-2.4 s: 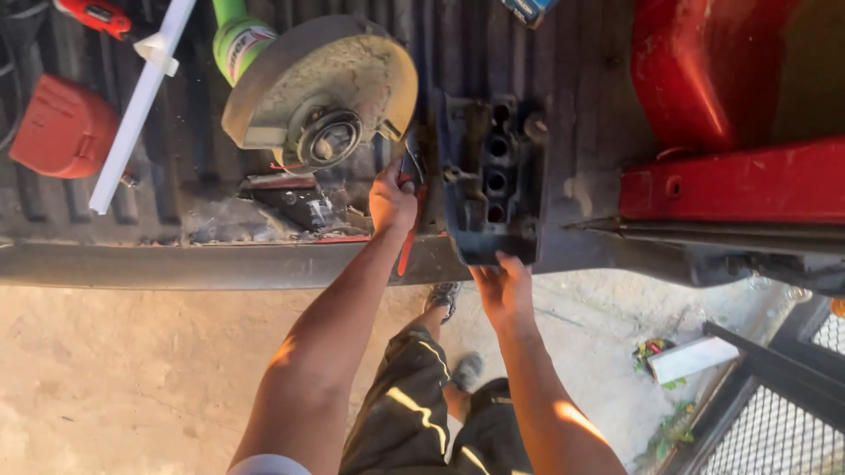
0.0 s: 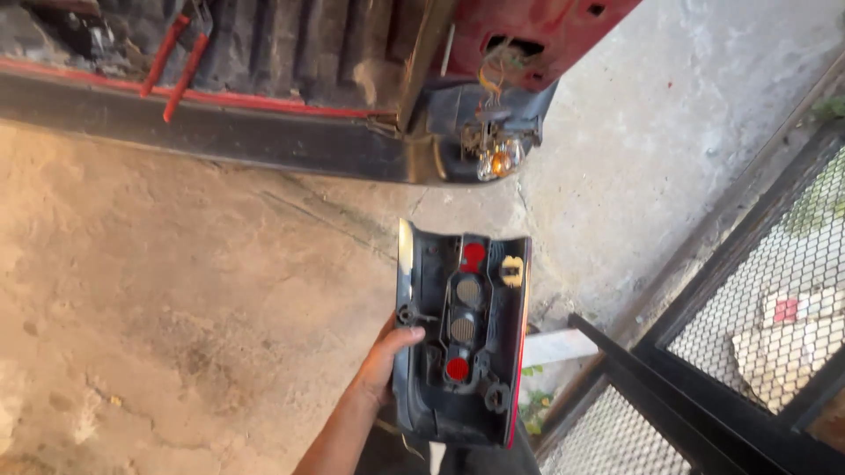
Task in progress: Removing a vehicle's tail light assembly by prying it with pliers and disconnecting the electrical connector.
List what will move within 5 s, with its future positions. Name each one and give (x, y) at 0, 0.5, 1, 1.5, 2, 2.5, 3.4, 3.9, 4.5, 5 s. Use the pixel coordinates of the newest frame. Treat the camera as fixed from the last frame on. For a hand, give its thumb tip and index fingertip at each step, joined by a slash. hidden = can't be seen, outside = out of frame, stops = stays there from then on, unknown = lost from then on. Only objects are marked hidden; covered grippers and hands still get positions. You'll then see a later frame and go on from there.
black and red tail light housing: (462, 336) (440, 323) (457, 299) (472, 281) (491, 299) (504, 278) (483, 316) (495, 307) (489, 280) (500, 268)
left hand: (420, 334)/(424, 303) (394, 307)/(401, 282) (407, 285)/(419, 266) (422, 264)/(440, 259) (410, 263)/(436, 274) (409, 258)/(410, 234) (411, 267)/(452, 269) (428, 299)/(469, 286) (436, 279)/(464, 279) (444, 270)/(476, 271)

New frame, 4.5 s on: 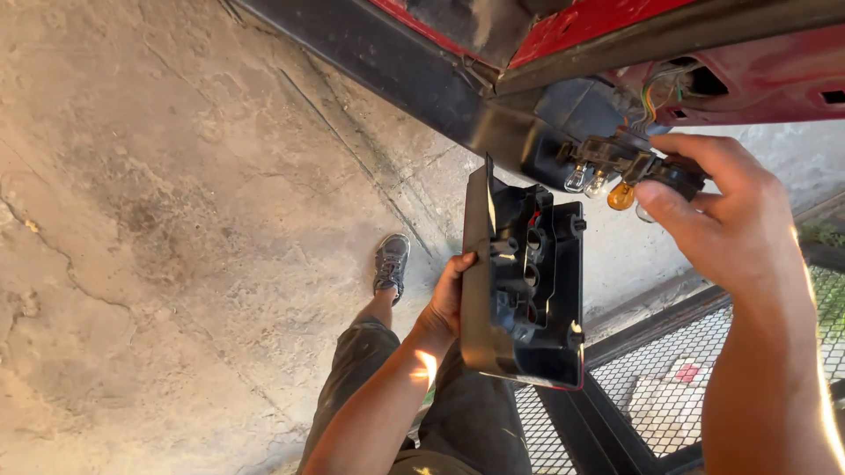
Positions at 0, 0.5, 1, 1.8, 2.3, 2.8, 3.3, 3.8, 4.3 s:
black and red tail light housing: (524, 280) (544, 275) (572, 267) (627, 252) (619, 257) (609, 257) (611, 254) (633, 232) (631, 235)
wired bulb holder with bulbs: (631, 166) (640, 159) (635, 172) (638, 180) (638, 189) (640, 193) (642, 198) (662, 178) (658, 186)
left hand: (474, 256)/(497, 266) (488, 252)/(515, 265) (507, 240)/(533, 252) (549, 208)/(602, 205) (545, 218)/(590, 223) (542, 221)/(571, 243) (547, 229)/(573, 243) (565, 209)/(603, 217) (573, 223)/(601, 226)
right hand: (646, 188)/(658, 141) (674, 161)/(675, 135) (654, 186)/(671, 156) (692, 192)/(653, 167) (713, 242)/(660, 193) (698, 250)/(670, 218) (687, 249)/(680, 226) (721, 227)/(713, 202) (682, 153)/(712, 127)

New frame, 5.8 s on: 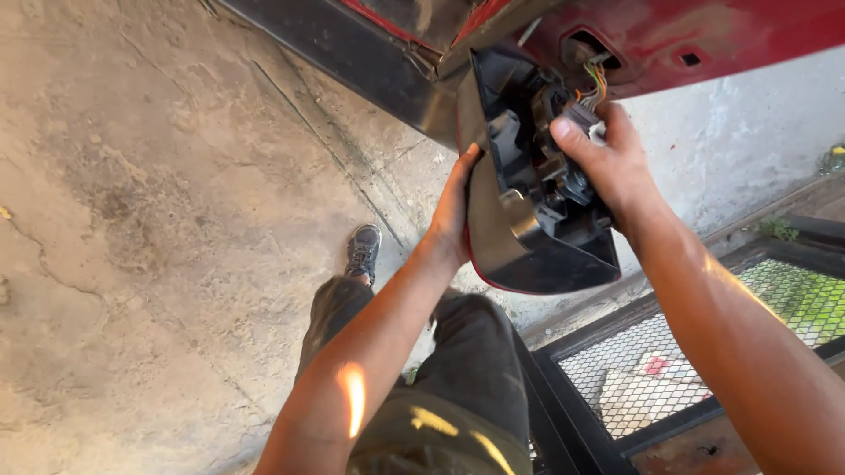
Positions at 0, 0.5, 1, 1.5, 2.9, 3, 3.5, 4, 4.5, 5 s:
black and red tail light housing: (532, 185) (537, 203) (531, 204) (537, 192) (527, 191) (525, 189) (553, 193) (551, 187) (560, 188) (559, 183)
wired bulb holder with bulbs: (565, 145) (547, 167) (548, 183) (553, 166) (538, 172) (537, 170) (567, 169) (563, 165) (570, 165) (573, 155)
left hand: (478, 142)/(508, 160) (502, 143)/(530, 143) (572, 191)/(498, 137) (585, 200)/(506, 146) (526, 186)/(457, 140) (520, 182)/(455, 139) (596, 186)/(554, 178) (566, 183)/(559, 163) (549, 204)/(551, 186) (540, 207)/(549, 183)
right hand: (545, 122)/(571, 110) (581, 163)/(585, 134) (572, 186)/(571, 159) (559, 191)/(539, 176) (564, 192)/(557, 171) (563, 192)/(556, 172) (561, 184)/(551, 166) (560, 176)/(563, 155) (566, 190)/(585, 145) (569, 192)/(581, 144)

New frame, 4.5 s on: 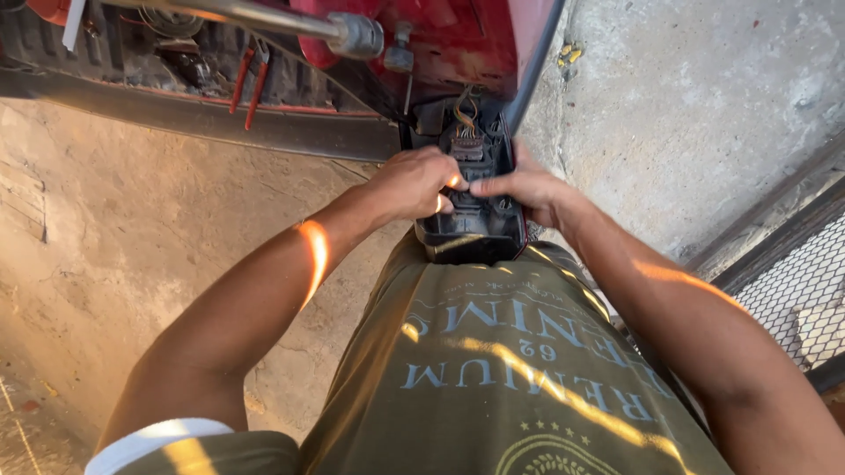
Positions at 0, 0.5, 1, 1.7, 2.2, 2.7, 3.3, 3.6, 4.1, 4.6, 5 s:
black and red tail light housing: (467, 187) (468, 184) (467, 177) (459, 190) (457, 205) (461, 196) (455, 192) (448, 192) (449, 183) (467, 174) (461, 182)
wired bulb holder with bulbs: (467, 169) (468, 160) (470, 151) (460, 168) (458, 174) (462, 171) (464, 167) (462, 162) (465, 153) (472, 152) (466, 157)
left hand: (453, 206)/(457, 190) (457, 208)/(453, 190) (463, 194)/(468, 163) (446, 134)/(448, 105) (456, 122)/(449, 107) (479, 134)/(463, 108) (483, 142)/(473, 109) (486, 146)/(479, 110) (485, 149)/(477, 117) (451, 172)/(462, 158) (410, 249)/(454, 177)
right hand: (461, 191)/(495, 139) (466, 191)/(492, 139) (479, 251)/(481, 169) (505, 134)/(494, 122) (481, 140)/(470, 127) (480, 159)/(478, 139) (468, 259)/(469, 172) (462, 257)/(459, 182) (470, 251)/(464, 193) (475, 249)/(494, 158) (486, 258)/(483, 180)

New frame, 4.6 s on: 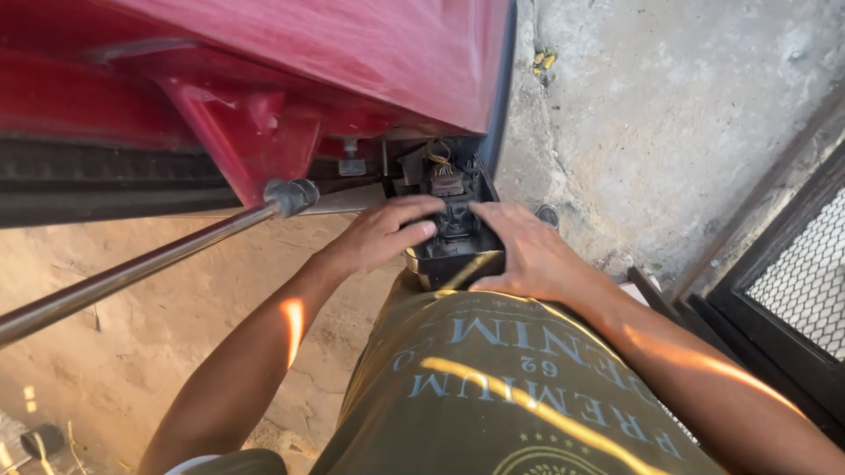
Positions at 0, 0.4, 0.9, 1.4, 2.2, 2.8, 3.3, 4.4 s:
black and red tail light housing: (452, 224) (448, 231) (450, 234) (447, 230) (462, 236) (467, 234) stops
wired bulb holder with bulbs: (452, 203) (448, 207) (447, 212) (443, 211) (458, 223) stops
left hand: (435, 228)/(445, 207) (413, 303)/(442, 225) (420, 300)/(438, 234) (414, 188)/(405, 173) (438, 186)/(411, 192) (443, 191)/(412, 188) (427, 170)/(392, 186) (429, 167)/(407, 187)
right hand: (472, 296)/(475, 204) (485, 302)/(469, 224) (487, 298)/(469, 231) (486, 159)/(495, 157) (455, 188)/(469, 159) (455, 179)/(463, 168) (450, 167)/(460, 159) (450, 160)/(457, 157)

